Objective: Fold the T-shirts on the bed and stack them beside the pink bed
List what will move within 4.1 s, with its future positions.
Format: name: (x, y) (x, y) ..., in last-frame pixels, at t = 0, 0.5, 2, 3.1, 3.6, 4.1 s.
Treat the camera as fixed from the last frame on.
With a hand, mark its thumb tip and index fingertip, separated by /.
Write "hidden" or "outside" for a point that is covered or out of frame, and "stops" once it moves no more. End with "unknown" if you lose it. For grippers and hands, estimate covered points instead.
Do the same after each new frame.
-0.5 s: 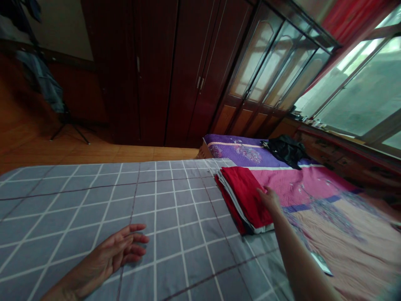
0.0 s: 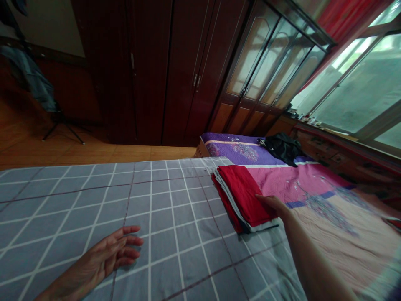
red T-shirt: (244, 194) hidden (242, 193) hidden (37, 170) outside
orange and blue striped T-shirt: hidden hidden hidden hidden (83, 155) (73, 234)
left hand: (126, 238)/(138, 230) (126, 238)/(138, 230) (126, 239)/(138, 229) (110, 233)/(124, 217) outside/(43, 196) (16, 213)/(6, 205)

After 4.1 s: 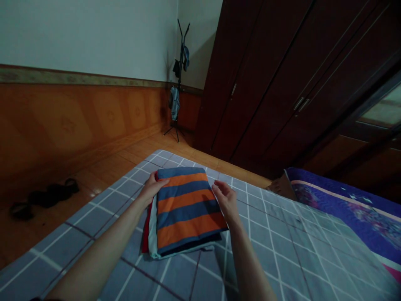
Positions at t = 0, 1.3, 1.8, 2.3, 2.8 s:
orange and blue striped T-shirt: (187, 209) (176, 211) (177, 211) (179, 211) (182, 210)
navy T-shirt: (194, 243) (185, 246) stops
light blue T-shirt: (154, 234) (180, 252) stops
left hand: (171, 179)/(166, 172) (175, 173)/(174, 174) (174, 172)/(173, 173) (176, 187)/(174, 185) (176, 175)/(174, 178)
right hand: (211, 187)/(210, 183) (192, 207)/(188, 193) (195, 201)/(194, 191) (204, 194)/(204, 194) (207, 194)/(206, 194)

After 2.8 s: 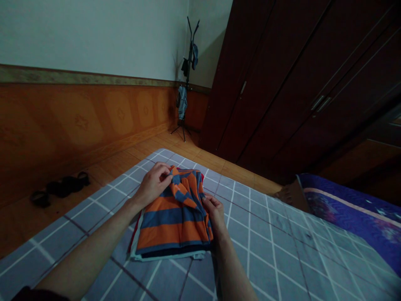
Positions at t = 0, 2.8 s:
orange and blue striped T-shirt: (174, 213) (116, 249)
left hand: (171, 176)/(169, 179) (154, 107)/(156, 101)
right hand: (202, 198)/(202, 198) (223, 203)/(219, 200)

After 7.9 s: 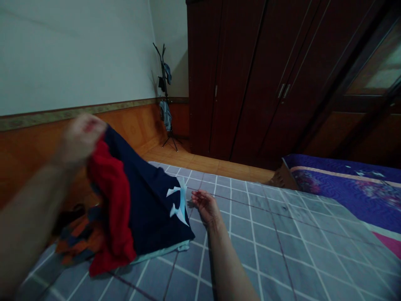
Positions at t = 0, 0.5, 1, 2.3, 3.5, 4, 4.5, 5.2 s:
orange and blue striped T-shirt: hidden hidden (62, 262) (106, 227) (89, 242) hidden hidden (94, 234)
red T-shirt: hidden hidden (116, 227) (158, 214) (106, 246) (102, 245) (98, 244) (90, 275)
navy T-shirt: hidden hidden (139, 244) (158, 238) (140, 234) (132, 247) (122, 261) (166, 229)
light blue T-shirt: (172, 248) (172, 248) (172, 248) (182, 221) (161, 203) (157, 228) (150, 264) (163, 262)

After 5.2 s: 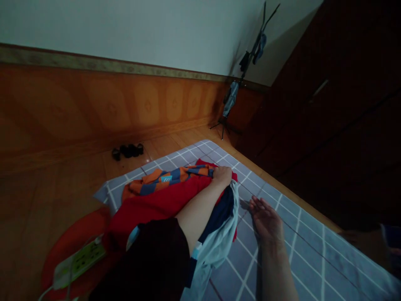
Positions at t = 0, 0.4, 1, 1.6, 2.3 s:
navy T-shirt: (218, 216) (221, 218) (217, 221) (211, 220) (207, 220)
light blue T-shirt: (216, 247) (218, 250) (215, 254) (209, 251) (207, 252)

